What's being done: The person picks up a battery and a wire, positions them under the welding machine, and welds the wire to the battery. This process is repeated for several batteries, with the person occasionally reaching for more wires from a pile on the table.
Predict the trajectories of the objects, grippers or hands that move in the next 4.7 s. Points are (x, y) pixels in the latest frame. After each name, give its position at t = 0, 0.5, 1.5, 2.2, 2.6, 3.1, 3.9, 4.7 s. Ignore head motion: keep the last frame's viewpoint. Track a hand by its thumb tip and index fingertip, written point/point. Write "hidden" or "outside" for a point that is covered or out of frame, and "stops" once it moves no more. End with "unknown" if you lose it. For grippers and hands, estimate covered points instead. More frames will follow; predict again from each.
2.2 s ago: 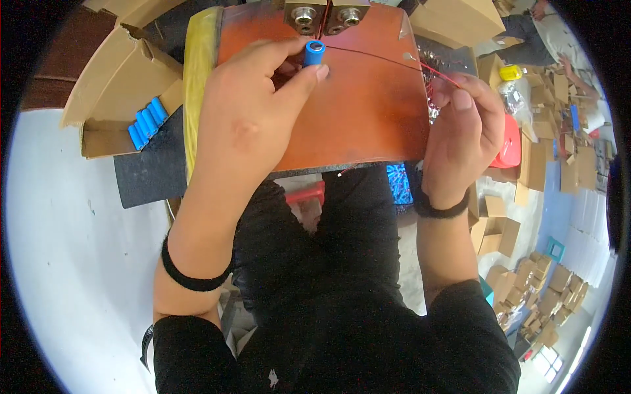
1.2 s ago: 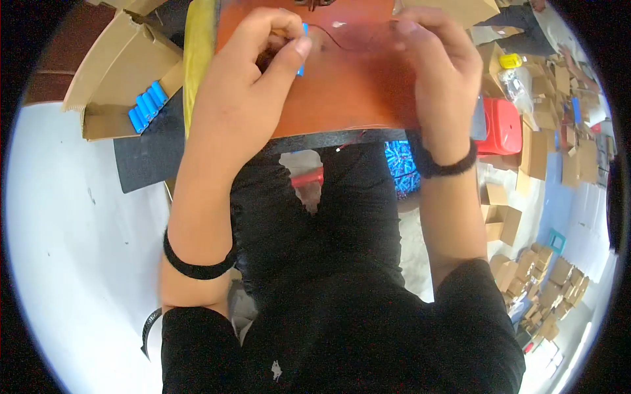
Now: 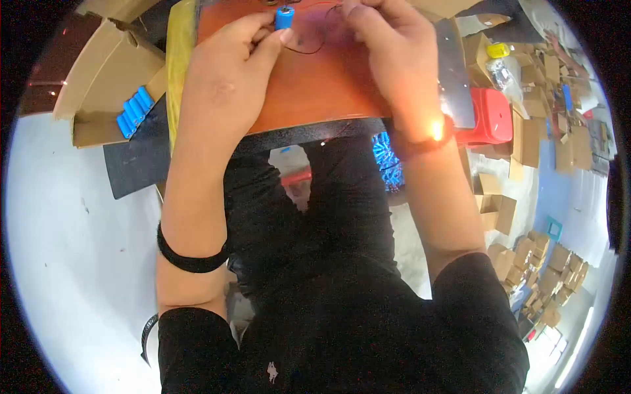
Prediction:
blue cylindrical battery: (284, 19) (434, 69) hidden hidden hidden hidden hidden hidden
blue cylindrical battery: hidden hidden hidden hidden (140, 69) (218, 65) (230, 60) (258, 34)
left hand: (286, 38)/(274, 19) (242, 61)/(223, 40) (145, 95)/(148, 86) (157, 100)/(167, 86) (135, 89)/(139, 70) (204, 72)/(219, 45) (217, 73)/(230, 46) (255, 49)/(249, 34)
right hand: (351, 10)/(344, 13) (483, 82)/(475, 71) (434, 88)/(439, 79) (444, 89)/(444, 80) (429, 85)/(428, 78) (425, 95)/(438, 85) (453, 69)/(450, 63) (493, 77)/(487, 68)

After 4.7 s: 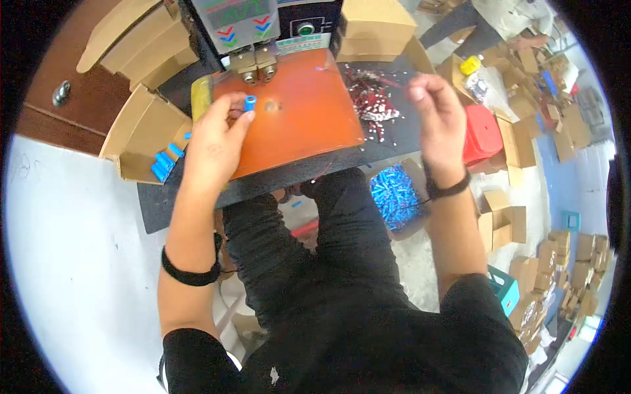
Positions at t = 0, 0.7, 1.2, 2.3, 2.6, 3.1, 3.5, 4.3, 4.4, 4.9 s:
blue cylindrical battery: (249, 104) (265, 94) (264, 92) (264, 94) (267, 94) (273, 98) (432, 158) hidden hidden hidden
red and black wire lead: (392, 83) (317, 95) (314, 93) (285, 84) (283, 84) (290, 81) hidden hidden hidden hidden
blue cylindrical battery: (187, 136) (187, 136) (187, 136) (187, 136) (187, 136) (187, 136) (192, 134) (188, 147) (210, 139) (266, 112)
left hand: (248, 115)/(244, 105) (266, 104)/(259, 96) (266, 103)/(257, 91) (271, 108)/(260, 103) (270, 106)/(266, 100) (274, 111)/(266, 97) (184, 134)/(181, 128) (197, 148)/(192, 138) (217, 144)/(213, 131) (274, 119)/(274, 109)
right hand: (412, 88)/(408, 84) (354, 102)/(352, 97) (349, 100)/(348, 96) (305, 77)/(301, 78) (302, 75)/(301, 82) (310, 75)/(306, 78) (457, 146)/(448, 142) (394, 111)/(398, 105) (398, 108)/(399, 104) (430, 76)/(432, 74)

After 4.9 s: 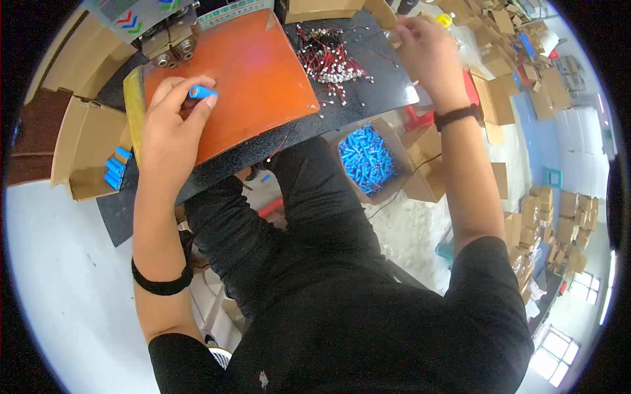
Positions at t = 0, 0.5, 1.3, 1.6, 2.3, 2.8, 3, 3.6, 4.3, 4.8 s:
blue cylindrical battery: (203, 93) (207, 82) (203, 72) (200, 71) (202, 75) (202, 70) (203, 67) hidden hidden hidden
red and black wire lead: (375, 35) (296, 49) (251, 46) (249, 49) (226, 61) (223, 62) (223, 64) hidden hidden hidden
blue cylindrical battery: (123, 154) (123, 154) (123, 154) (123, 154) (123, 154) (123, 154) (123, 154) (120, 148) (117, 143) (119, 125)
left hand: (211, 99)/(211, 87) (211, 92)/(202, 77) (209, 85)/(200, 69) (207, 85)/(197, 72) (208, 86)/(201, 80) (208, 83)/(202, 70) (208, 80)/(202, 67) (127, 136)/(118, 122) (116, 147)/(113, 131) (114, 144)/(111, 117)
right hand: (400, 29)/(403, 26) (347, 46)/(344, 43) (301, 35)/(299, 35) (297, 35)/(295, 34) (246, 40)/(245, 40) (240, 38)/(240, 44) (238, 39)/(238, 47) (432, 69)/(418, 65) (378, 83)/(382, 73) (381, 61)/(381, 60)

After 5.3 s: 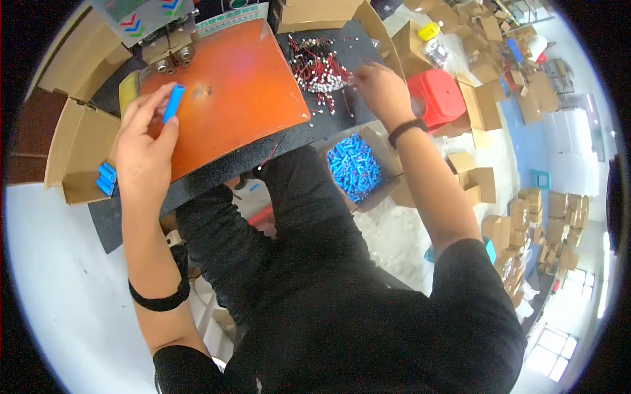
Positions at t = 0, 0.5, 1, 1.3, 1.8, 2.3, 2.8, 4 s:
blue cylindrical battery: (174, 103) (185, 101) (192, 86) (188, 84) (191, 82) (188, 81) (192, 80) (195, 83)
red and black wire lead: hidden hidden (290, 61) (256, 78) (255, 80) (258, 75) (254, 81) (217, 65)
left hand: (170, 120)/(171, 88) (185, 110)/(185, 86) (200, 96)/(193, 80) (199, 95)/(188, 80) (201, 92)/(190, 78) (199, 91)/(190, 77) (201, 91)/(188, 82) (203, 95)/(198, 90)
right hand: (355, 80)/(358, 77) (389, 39)/(394, 35) (337, 77)/(338, 75) (298, 89)/(303, 84) (294, 92)/(298, 87) (303, 86)/(301, 81) (295, 90)/(297, 82) (246, 64)/(244, 65)

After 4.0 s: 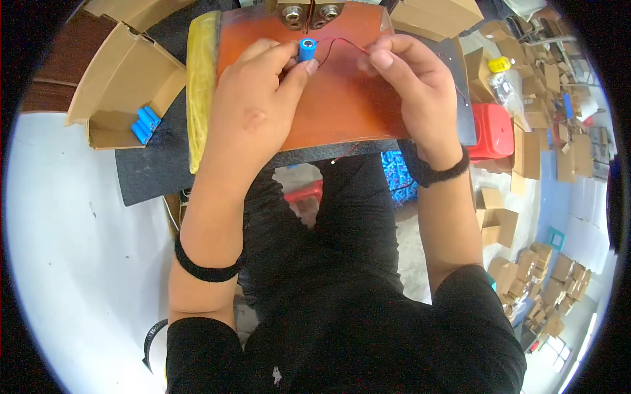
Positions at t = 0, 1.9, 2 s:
left hand: (309, 67)/(299, 58) (140, 112)/(145, 106) (141, 115)/(145, 107)
right hand: (378, 56)/(371, 54) (480, 162)/(474, 161) (471, 164)/(467, 164)

